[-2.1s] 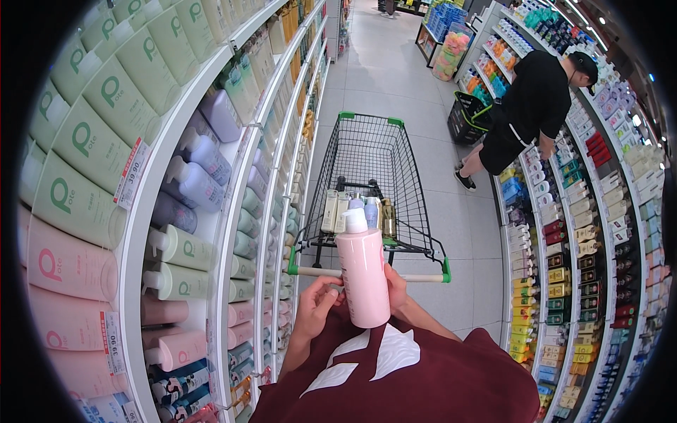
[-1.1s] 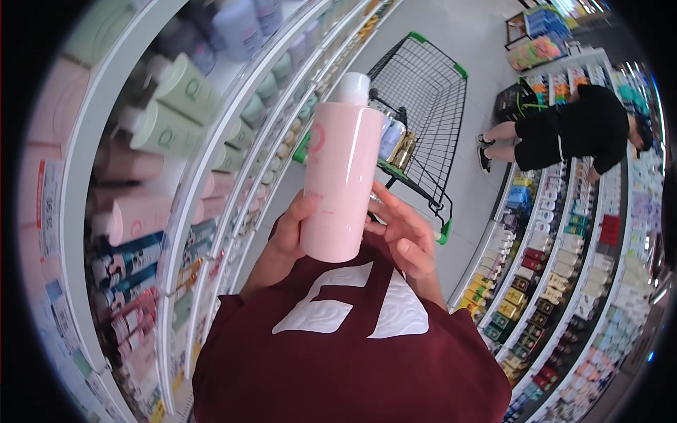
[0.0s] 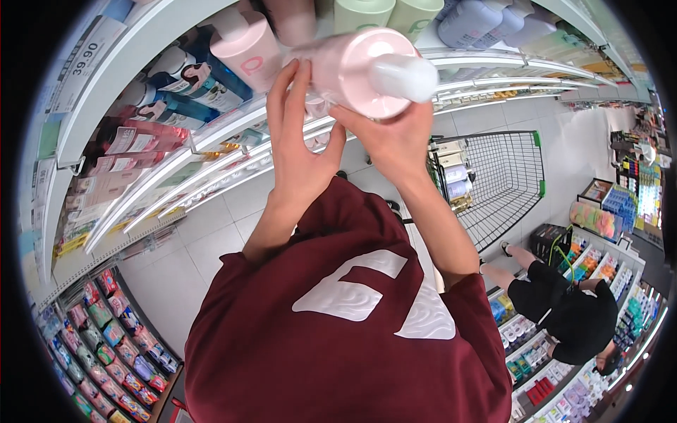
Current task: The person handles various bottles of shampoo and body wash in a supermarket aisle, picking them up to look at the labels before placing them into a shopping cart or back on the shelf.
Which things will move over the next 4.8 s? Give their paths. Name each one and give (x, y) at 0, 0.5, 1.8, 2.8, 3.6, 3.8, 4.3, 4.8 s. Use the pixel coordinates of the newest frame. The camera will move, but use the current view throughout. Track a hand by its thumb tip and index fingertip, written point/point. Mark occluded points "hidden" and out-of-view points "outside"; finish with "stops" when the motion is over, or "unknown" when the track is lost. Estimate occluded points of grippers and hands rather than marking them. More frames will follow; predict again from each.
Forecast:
pink pump bottle: (358, 72) (316, 37) (301, 38) (307, 43) stops
left hand: (341, 119)/(309, 62) (328, 99)/(282, 46) (311, 82)/(294, 31) (298, 79)/(289, 26) (300, 75)/(294, 22) (300, 77)/(292, 26) (425, 150)/(442, 135) (441, 160)/(447, 147)
right hand: (329, 114)/(386, 50) (300, 70)/(342, 13) (548, 307)/(585, 325) (548, 382)/(571, 406) (535, 394)/outside (540, 386)/(574, 417) (564, 258)/(584, 274) (458, 229)/(455, 232)

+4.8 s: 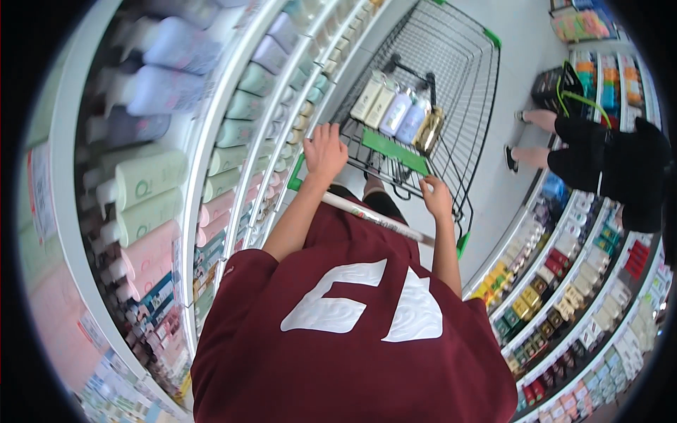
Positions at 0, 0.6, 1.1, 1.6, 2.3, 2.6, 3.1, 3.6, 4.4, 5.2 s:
lavender-blue round pump bottle: (413, 121) (413, 121) (413, 121) (414, 117) (435, 116) (441, 125) (428, 125) (427, 117) stops
wire shopping cart with green trim: (410, 114) (425, 102) (434, 90) (430, 80) (445, 63) (467, 54) stops
left hand: (340, 143)/(334, 126) (389, 147)/(388, 142) (391, 145)/(392, 140) (390, 149)/(391, 143) (395, 140)/(394, 135) (410, 111)/(412, 111) unknown
right hand: (421, 180)/(424, 180) (429, 168)/(430, 168) (423, 111)/(426, 117) (408, 109)/(422, 114) (440, 107)/(439, 106) (454, 117)/(450, 113) (436, 128)/(440, 118) (436, 122)/(443, 108) stops

